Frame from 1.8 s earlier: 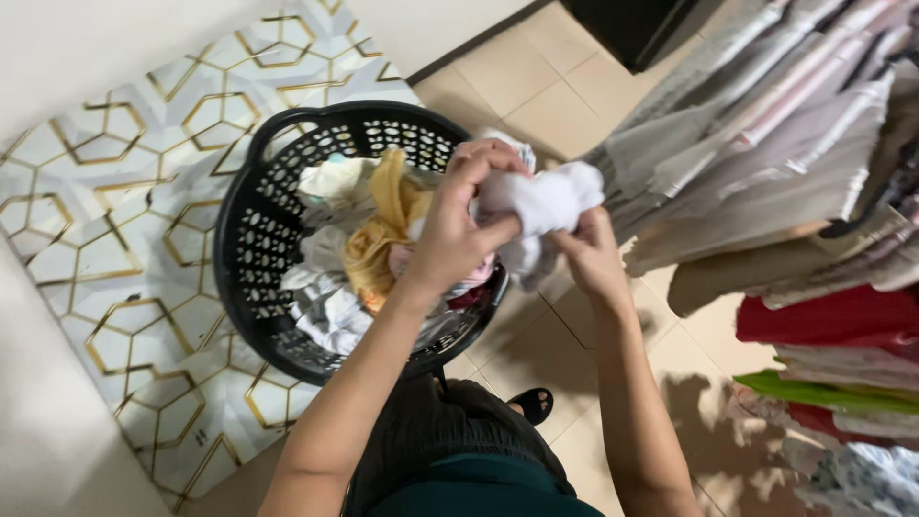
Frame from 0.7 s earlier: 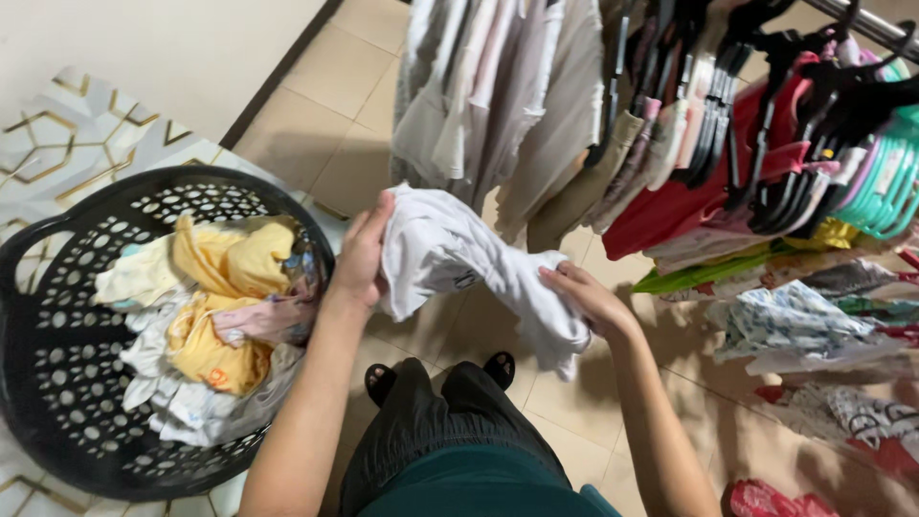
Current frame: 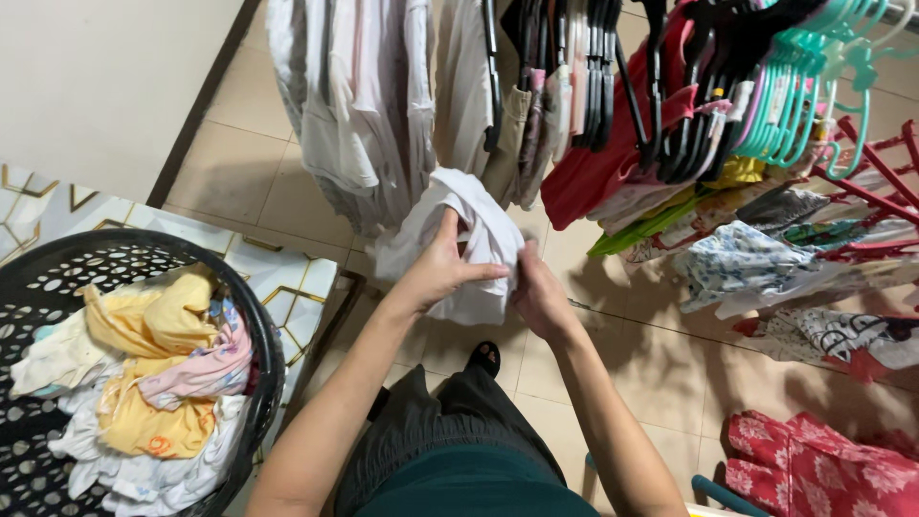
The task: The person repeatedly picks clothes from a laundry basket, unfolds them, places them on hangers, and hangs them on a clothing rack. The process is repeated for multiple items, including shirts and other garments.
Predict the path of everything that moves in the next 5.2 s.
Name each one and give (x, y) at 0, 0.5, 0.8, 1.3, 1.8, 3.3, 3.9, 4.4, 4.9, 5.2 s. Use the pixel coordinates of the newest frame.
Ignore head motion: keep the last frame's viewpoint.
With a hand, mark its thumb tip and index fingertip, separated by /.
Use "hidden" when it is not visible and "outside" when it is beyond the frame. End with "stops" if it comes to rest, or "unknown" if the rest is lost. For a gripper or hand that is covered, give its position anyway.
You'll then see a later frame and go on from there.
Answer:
white T-shirt with dark print: (457, 244) (500, 248) (547, 246) (575, 306) (511, 268) (472, 193) (476, 187) (473, 209) (443, 202) (422, 202)
black plastic hanger: hidden hidden hidden hidden hidden (688, 181) (571, 204) (528, 178) (526, 181) (500, 172)
left hand: (499, 266)/(481, 207) (384, 198)/(388, 175) (461, 256)/(460, 227) (563, 287)/(552, 245) (528, 230)/(529, 238) (473, 159)/(474, 150) (493, 172)/(493, 162) (489, 166)/(481, 167) (477, 171)/(468, 165) (451, 168)/(438, 161)
right hand: (531, 251)/(497, 248) (650, 228)/(634, 226) (671, 206)/(660, 198) (532, 237)/(533, 252) (607, 101)/(604, 96) (744, 244)/(754, 230) (645, 253)/(641, 224) (559, 234)/(577, 216) (471, 233)/(482, 230) (460, 211)/(477, 201)

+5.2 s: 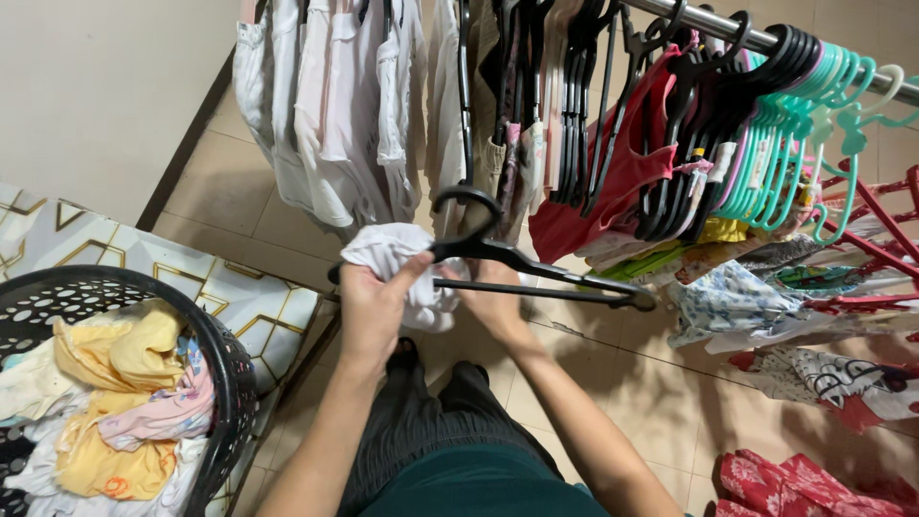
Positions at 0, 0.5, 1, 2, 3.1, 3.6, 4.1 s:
white T-shirt with dark print: (402, 270) (413, 280) (416, 269) (476, 284) (438, 282) (432, 118) (436, 87)
black plastic hanger: (481, 258) (444, 248) (412, 248) (522, 257) (434, 179) (453, 11) (445, 2)
left hand: (429, 253)/(417, 243) (400, 252)/(391, 241) (373, 247)/(364, 252) (361, 213)/(379, 230) (375, 135)/(384, 72) (382, 142)/(391, 83) (377, 151)/(394, 86)
right hand: (445, 270)/(465, 258) (486, 278)/(491, 260) (542, 263)/(543, 252) (626, 309)/(621, 298) (458, 295)/(457, 250) (437, 133)/(448, 87) (422, 127)/(437, 90)

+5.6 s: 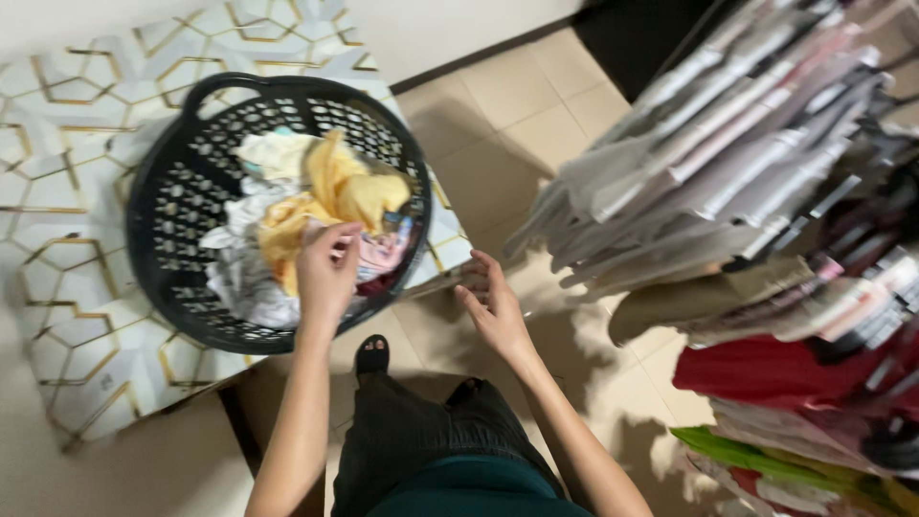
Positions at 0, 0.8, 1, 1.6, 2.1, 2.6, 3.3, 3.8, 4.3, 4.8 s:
off-white garment: (256, 201) (256, 201) (256, 201) (294, 178) (175, 7) (271, 48) (256, 16) (410, 165) (571, 319) (735, 473)
yellow garment: (330, 208) (330, 208) (364, 163) (367, 165) (365, 166) (375, 177) stops
pink patterned garment: (378, 254) (378, 254) (429, 227) (391, 240) (381, 220) stops
cream garment with teal trim: (276, 155) (276, 155) (276, 155) (326, 148) (298, 78) (316, 109) stops
left hand: (358, 238)/(359, 226) (312, 193)/(294, 204) (314, 181)/(290, 177) (325, 178)/(312, 168) (288, 87)/(291, 96) (390, 138)/(371, 129) (317, 173)/(301, 135) (352, 145)/(366, 118) (547, 323)/(578, 279) (618, 366)/(666, 369)
right hand: (458, 289)/(474, 251) (328, 282)/(298, 241) (375, 227)/(361, 210) (395, 247)/(392, 222) (378, 248)/(378, 223) (364, 174)/(373, 171) (502, 118)/(467, 93) (615, 265)/(587, 223) (568, 341)/(580, 315) (678, 438)/(672, 433)

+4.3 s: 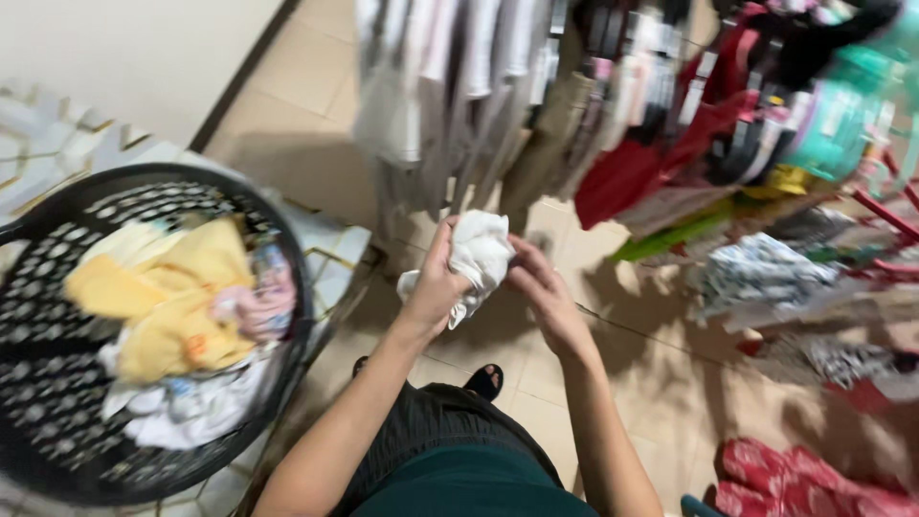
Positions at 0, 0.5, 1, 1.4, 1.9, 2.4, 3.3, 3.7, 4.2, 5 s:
off-white garment: (474, 258) (624, 269) (661, 250) (631, 278) (624, 249) (663, 239) (684, 294) (682, 304) (706, 304) (697, 295)
left hand: (484, 271)/(479, 218) (562, 259)/(597, 231) (559, 207)/(586, 172) (614, 219)/(638, 212) (642, 232)/(662, 244) (702, 219)/(717, 169) (651, 285)/(664, 289) (638, 275)/(651, 280) (644, 279)/(659, 246) (648, 291)/(654, 280)
right hand: (512, 272)/(506, 244) (649, 274)/(643, 274) (721, 264)/(702, 267) (632, 288)/(640, 269) (598, 291)/(618, 251) (586, 279)/(586, 254) (677, 317)/(700, 285) (719, 331)/(708, 322) (715, 302)/(695, 296) (717, 319)/(751, 300)

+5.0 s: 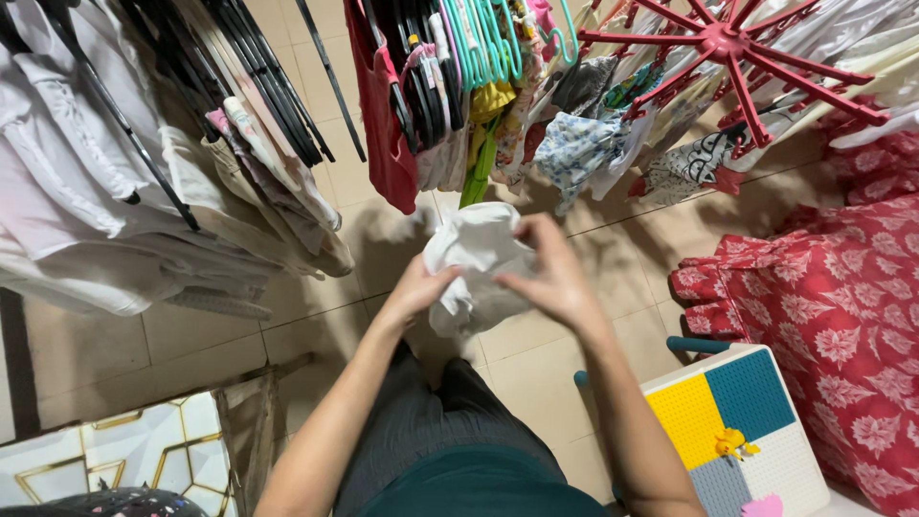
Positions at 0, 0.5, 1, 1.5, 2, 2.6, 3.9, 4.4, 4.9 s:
off-white garment: (474, 266) (457, 259) (459, 284) (446, 284) (465, 279) (472, 277) (456, 268) (478, 263) (464, 258)
left hand: (461, 269)/(463, 252) (481, 283)/(468, 254) (439, 299)/(438, 290) (437, 249)/(437, 242) (419, 283)/(428, 276) (407, 270)/(409, 272) (379, 274)/(379, 250) (481, 275)/(485, 257) (475, 255)/(489, 237)
right hand: (503, 273)/(517, 237) (455, 279)/(449, 255) (470, 260)/(457, 247) (469, 306)/(456, 288) (488, 243)/(453, 245) (521, 243)/(506, 245) (543, 229)/(534, 236) (486, 234)/(479, 238) (473, 269)/(458, 262)

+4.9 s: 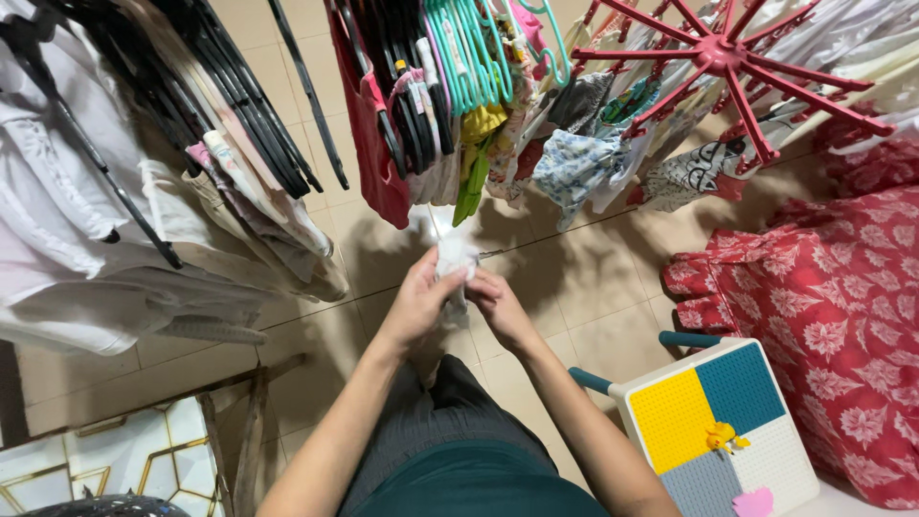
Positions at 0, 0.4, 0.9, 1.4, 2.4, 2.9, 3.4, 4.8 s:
off-white garment: (454, 270) (429, 265) (372, 274) (331, 285) (338, 283) (327, 285) (312, 280) (402, 336)
white plastic hanger: hidden hidden hidden hidden (250, 85) (232, 79) (431, 217) (399, 295)
left hand: (464, 268)/(478, 250) (413, 264)/(410, 252) (356, 289)/(338, 239) (318, 291)/(325, 278) (320, 303)/(321, 301) (307, 289)/(307, 285) (288, 286)/(288, 253) (354, 333)/(354, 318)
right hand: (464, 280)/(449, 273) (458, 256)/(433, 257) (385, 266)/(390, 284) (326, 167)/(327, 163) (297, 145)/(304, 121) (302, 140)/(307, 127) (530, 268)/(523, 245) (452, 318)/(444, 309)

